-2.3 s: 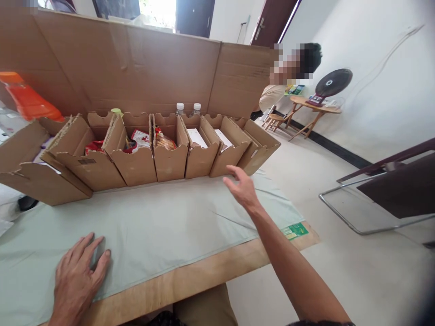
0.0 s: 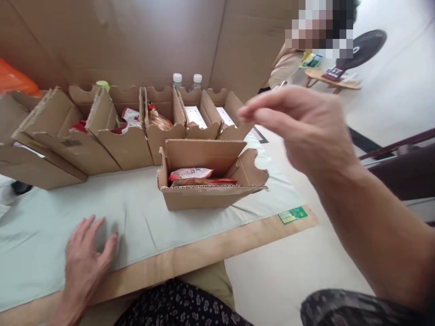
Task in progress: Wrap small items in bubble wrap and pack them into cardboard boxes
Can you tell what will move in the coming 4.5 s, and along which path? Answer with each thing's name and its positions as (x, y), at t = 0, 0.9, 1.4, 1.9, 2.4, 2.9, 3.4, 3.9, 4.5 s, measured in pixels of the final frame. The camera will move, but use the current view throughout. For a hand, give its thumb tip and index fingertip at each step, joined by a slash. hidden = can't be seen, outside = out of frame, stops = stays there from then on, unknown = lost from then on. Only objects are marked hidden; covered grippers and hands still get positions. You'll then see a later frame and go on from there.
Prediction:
bubble wrap sheet: hidden hidden hidden hidden outside (71, 225) (141, 225) (151, 226) (152, 228)
left hand: (112, 232)/(105, 218) (163, 204)/(162, 184) outside outside outside (56, 268)/(71, 262) (101, 256)/(114, 250) (150, 238)/(149, 215) (116, 234)/(114, 232)
right hand: (252, 117)/(245, 114) (229, 185)/(228, 180) unknown

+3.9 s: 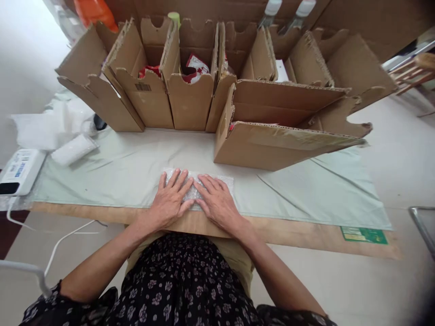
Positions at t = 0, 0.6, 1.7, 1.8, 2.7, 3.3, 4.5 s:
bubble wrap sheet: (196, 189) (196, 191) (180, 180) (181, 180) (178, 183) (178, 187) (194, 204)
left hand: (193, 199)/(195, 179) (166, 185)/(164, 183) (177, 199)/(181, 184) (177, 197)/(180, 182) (169, 195)/(175, 188) (172, 204)/(175, 191) (191, 205)/(193, 197)
right hand: (200, 197)/(195, 184) (223, 184)/(224, 186) (203, 216)/(192, 207) (200, 210)/(189, 201) (196, 196)/(192, 185) (188, 197)/(183, 194) (206, 218)/(212, 189)

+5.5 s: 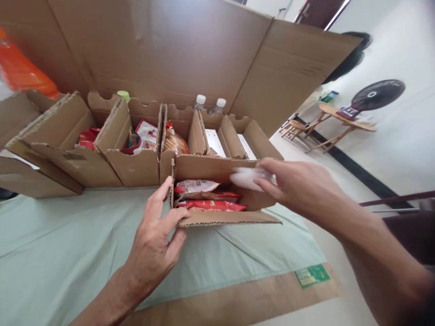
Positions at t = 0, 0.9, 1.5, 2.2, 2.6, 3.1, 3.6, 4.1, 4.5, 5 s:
cardboard box with red snack packets: (221, 195) (214, 191) (232, 213) (244, 237) (255, 236) (318, 204) (279, 156) (274, 153) stops
cardboard box with white carton: (250, 140) (250, 140) (250, 140) (250, 140) (250, 140) (250, 140) (250, 140) (251, 157) (295, 234) (319, 280)
right hand: (259, 180)/(260, 176) (242, 215)/(240, 195) (243, 263)/(244, 259) (260, 286)/(267, 262) (279, 274)/(314, 239) (311, 214)/(373, 216) (267, 180)/(301, 169) (252, 172)/(249, 166) (333, 297)/(324, 282) (310, 315)/(316, 279)

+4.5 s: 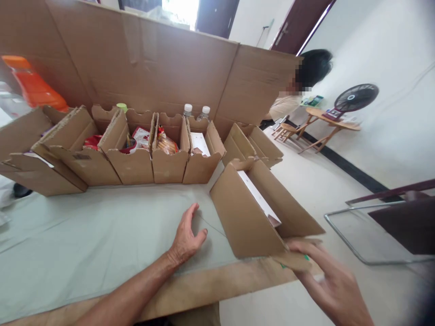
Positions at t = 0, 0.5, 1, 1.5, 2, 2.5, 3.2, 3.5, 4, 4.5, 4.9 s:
cardboard box with white carton: (262, 210) (276, 241) (170, 185) (166, 181) stops
long bubble wrap strip: outside outside outside outside outside (24, 222) (140, 251) (182, 258) (162, 247) (165, 245) (168, 245)
left hand: (202, 230)/(196, 204) (223, 246)/(213, 206) (142, 226)/(128, 202) (151, 236)/(153, 215) (32, 227)/(38, 210) outside (104, 274)/(88, 218) (117, 270)/(110, 282) (99, 236)/(101, 221) (148, 267)/(152, 241) (112, 251)/(110, 231)
right hand: (292, 257)/(286, 247) (277, 277)/(286, 251) (192, 207)/(195, 195) (195, 207)/(200, 204) (184, 225)/(191, 225) (174, 234)/(181, 228) (128, 257)/(127, 263) (194, 238)/(195, 236) (210, 230)/(228, 217) (188, 242)/(189, 225) (212, 226)/(216, 214)

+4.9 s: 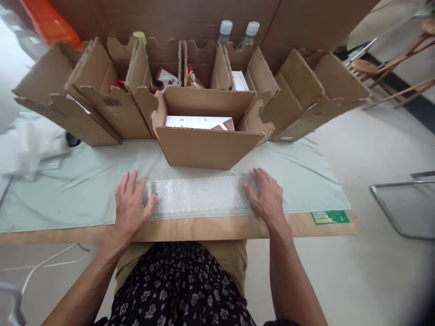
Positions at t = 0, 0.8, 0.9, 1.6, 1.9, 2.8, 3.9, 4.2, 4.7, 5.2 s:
long bubble wrap strip: (200, 197) (157, 205) (155, 210) (146, 185) (145, 183) (152, 194) (157, 193) (157, 205) (253, 165) (238, 121)
left hand: (156, 195)/(152, 180) (148, 190)/(153, 179) (148, 223)/(157, 204) (146, 207)/(136, 186) (144, 210)/(129, 187) (142, 224)/(144, 211) (139, 207)/(128, 191) (147, 206)/(142, 187) (170, 192)/(166, 175) (175, 193)/(181, 189)
right hand: (247, 184)/(251, 173) (179, 239)/(177, 218) (176, 241)/(171, 233) (170, 215)/(159, 205) (165, 211)/(157, 208) (159, 215)/(153, 211) (164, 200)/(160, 192) (168, 218)/(170, 194) (261, 173)/(268, 159) (242, 121)/(247, 123)

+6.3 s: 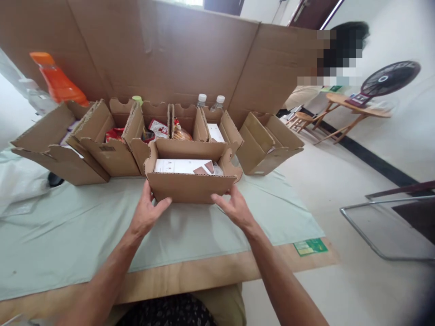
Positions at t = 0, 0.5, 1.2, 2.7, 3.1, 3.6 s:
cardboard box with white carton: (190, 174) (152, 191) (201, 205) (274, 188) (269, 181) (255, 156)
long bubble wrap strip: (219, 168) (200, 194) (232, 216) hidden hidden hidden
left hand: (170, 195)/(156, 171) (135, 222)/(117, 195) (168, 219)/(159, 196) (200, 243)/(208, 230) stops
right hand: (213, 192)/(217, 179) (192, 227)/(204, 192) (224, 252)/(235, 224) (257, 211)/(317, 215) (252, 201)/(306, 201) (238, 180)/(275, 172)

